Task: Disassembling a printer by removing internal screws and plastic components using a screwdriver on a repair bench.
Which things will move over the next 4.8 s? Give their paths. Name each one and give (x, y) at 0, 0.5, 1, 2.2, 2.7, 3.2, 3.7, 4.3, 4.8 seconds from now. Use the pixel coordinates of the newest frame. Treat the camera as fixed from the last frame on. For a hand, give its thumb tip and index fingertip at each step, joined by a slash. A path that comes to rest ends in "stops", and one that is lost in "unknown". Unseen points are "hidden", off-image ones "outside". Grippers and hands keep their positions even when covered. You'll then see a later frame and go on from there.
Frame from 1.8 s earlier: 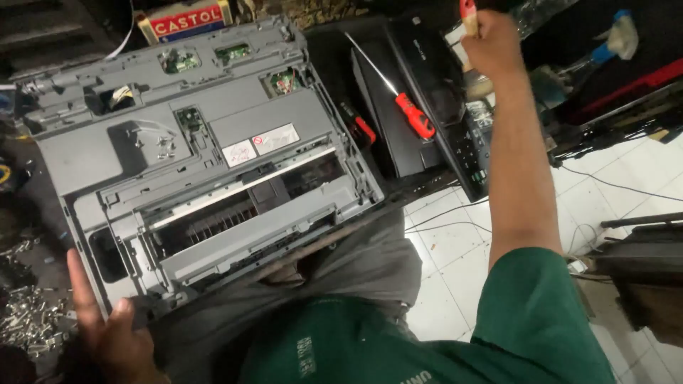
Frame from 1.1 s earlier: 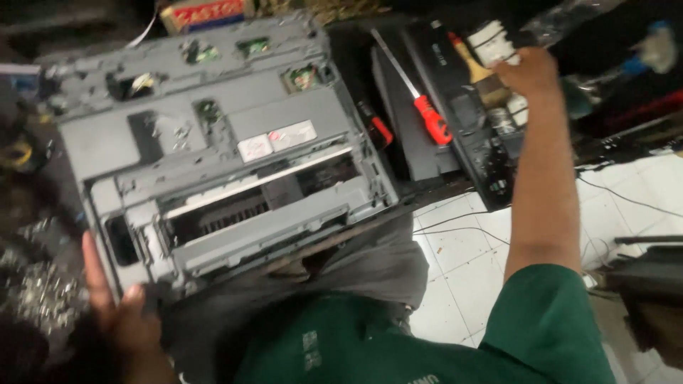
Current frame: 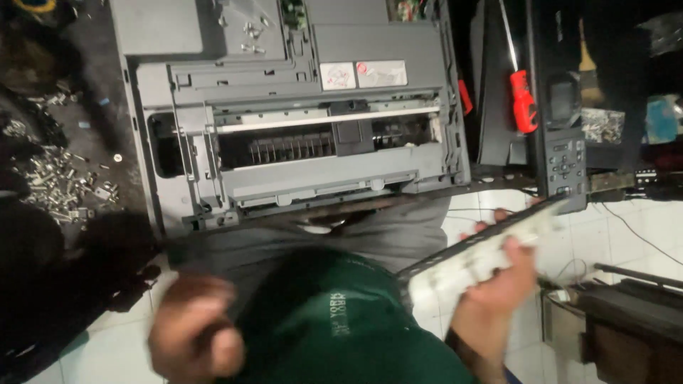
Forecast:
white and black ribbed printer cover: (482, 259) (343, 252) (327, 236) (339, 216) (339, 218) (325, 218) (322, 218) (321, 217) (331, 221)
left hand: (236, 328)/(236, 300) (295, 287)/(306, 267) (253, 273)/(285, 249) (258, 257)/(254, 231) (278, 261)/(255, 227) (274, 254)/(253, 222) (277, 244)/(253, 216) (272, 244)/(251, 215) (266, 238)/(250, 217)
right hand: (508, 236)/(532, 207) (407, 236)/(397, 217) (402, 221)/(388, 205) (410, 215)/(401, 202) (421, 215)/(422, 198) (284, 275)/(254, 219) (268, 278)/(254, 212) (255, 280)/(264, 219) (286, 268)/(248, 208)

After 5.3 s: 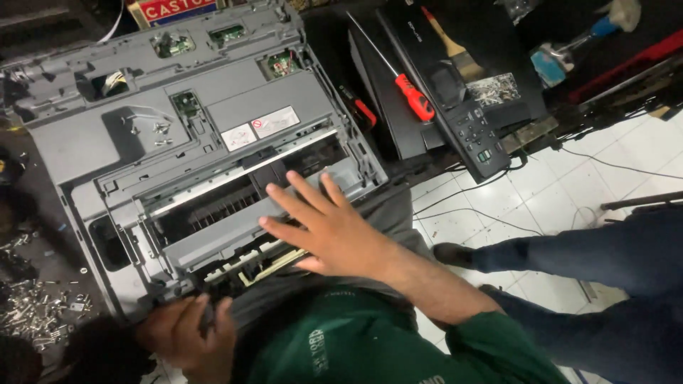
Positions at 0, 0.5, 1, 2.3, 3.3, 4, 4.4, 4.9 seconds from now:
white and black ribbed printer cover: (272, 265) (279, 257) (289, 252) (281, 235) (285, 231) (282, 233) (293, 240) (275, 235)
left hand: (227, 296)/(201, 303) (256, 294)/(220, 301) (251, 297)/(224, 293) (217, 273)/(112, 295) (181, 295)/(108, 287) (174, 328)/(142, 330) (183, 325)/(153, 327) (231, 268)/(105, 269)
right hand: (301, 271)/(262, 221) (314, 253)/(317, 208) (346, 228)/(355, 211) (334, 206)/(343, 195) (327, 213)/(339, 200) (303, 231)/(291, 243) (313, 247)/(307, 256) (288, 232)/(278, 243)

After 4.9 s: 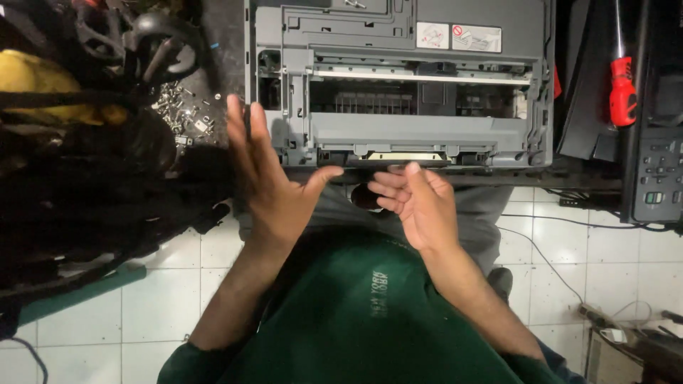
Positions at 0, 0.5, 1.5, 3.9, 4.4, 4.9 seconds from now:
gray printer body: (400, 43) (400, 43) (400, 43) (410, 41) (412, 36) (426, 22)
left hand: (347, 167)/(258, 104) (285, 151)/(222, 112) (285, 150)/(234, 104) (284, 154)/(240, 79) (290, 155)/(246, 71) (329, 106)/(301, 24)
right hand: (412, 163)/(390, 168) (414, 213)/(421, 191) (365, 219)/(410, 163) outside (531, 168)/(548, 131) (549, 165)/(559, 131)

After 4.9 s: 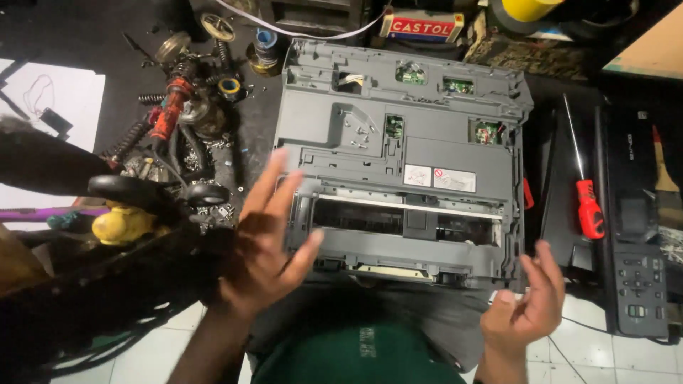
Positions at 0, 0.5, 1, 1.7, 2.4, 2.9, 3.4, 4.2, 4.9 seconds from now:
red-handled screwdriver: (585, 183) (585, 183) (585, 183) (585, 183) (592, 194) (661, 226) outside outside outside
small silver screw: hidden hidden hidden (349, 225) (406, 242) (441, 253) (494, 272) (498, 262) (534, 272)
left hand: (318, 226)/(302, 172) (331, 124)/(344, 132) (341, 118)/(355, 128) (342, 223)/(348, 229) (330, 228)/(342, 226) (443, 259)/(454, 231) (499, 277)/(492, 268) (505, 269)/(500, 258) (505, 281)/(503, 260)
right hand: (508, 288)/(520, 256) (490, 304)/(482, 248) (479, 286)/(475, 246) outside (583, 219)/(608, 209) (674, 248)/outside outside outside outside

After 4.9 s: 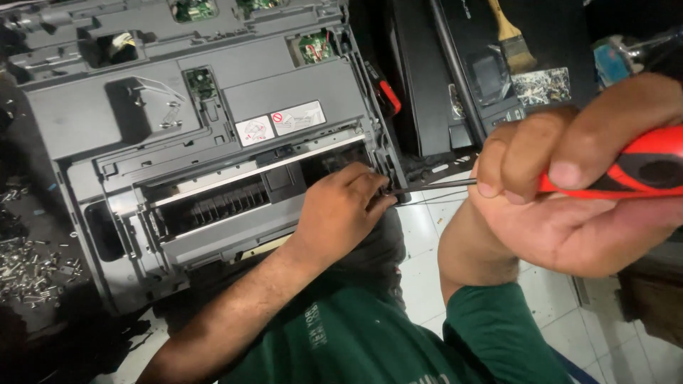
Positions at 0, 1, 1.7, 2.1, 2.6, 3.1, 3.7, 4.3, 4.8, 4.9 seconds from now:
red-handled screwdriver: (539, 182) (509, 165) (464, 144) (514, 175) (527, 189) (512, 186) (488, 193) (509, 178) (530, 198) (527, 193)
small silver screw: (388, 192) (361, 158) (339, 145) (345, 165) (349, 173) (348, 176) (350, 176) (354, 182) (390, 193) (392, 189)
left hand: (393, 201)/(383, 182) (217, 259)/(216, 247) (286, 222)/(278, 201) (363, 181)/(343, 149) (352, 178)/(351, 164) (350, 176)/(348, 172) (351, 180)/(352, 171) (371, 193)/(362, 161) (374, 233)/(368, 177) (372, 232)/(367, 177)
right hand: outside/(565, 181) (610, 214)/(567, 191) (568, 182)/(495, 135) (650, 247)/(589, 204) (664, 263)/(601, 218) (645, 256)/(583, 219) (607, 260)/(500, 211) (633, 224)/(543, 194) (637, 224)/(566, 211) (631, 214)/(554, 207)

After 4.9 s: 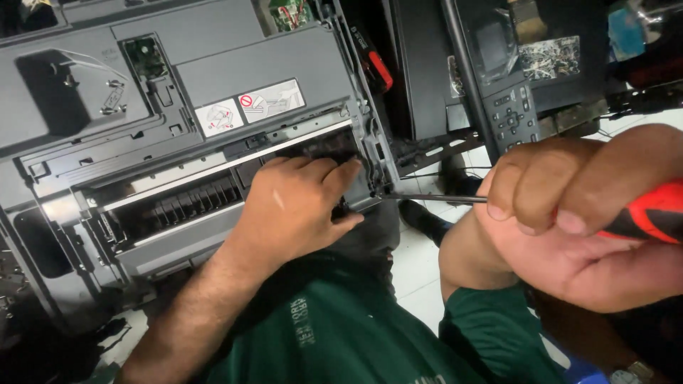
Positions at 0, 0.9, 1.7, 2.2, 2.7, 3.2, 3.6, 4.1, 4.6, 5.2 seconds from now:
red-handled screwdriver: (544, 207) (485, 213) (489, 198) (478, 202) (495, 203) (481, 206) (486, 212) (484, 218) (487, 211) (477, 215)
left hand: (358, 223)/(352, 164) (371, 205)/(385, 184) (488, 241)/(499, 181) (498, 277)/(487, 193) (485, 232)/(496, 194) (486, 254)/(506, 183) (500, 261)/(500, 192) (495, 280)/(480, 209) (503, 254)/(481, 225) (488, 261)/(436, 227)
right hand: outside/(577, 226) (626, 280)/(625, 200) (513, 201)/(533, 145) (475, 227)/(547, 147) (518, 233)/(595, 112) (534, 234)/(577, 152) (518, 250)/(563, 156) (481, 260)/(590, 201) (495, 239)/(594, 198) (471, 241)/(496, 222)

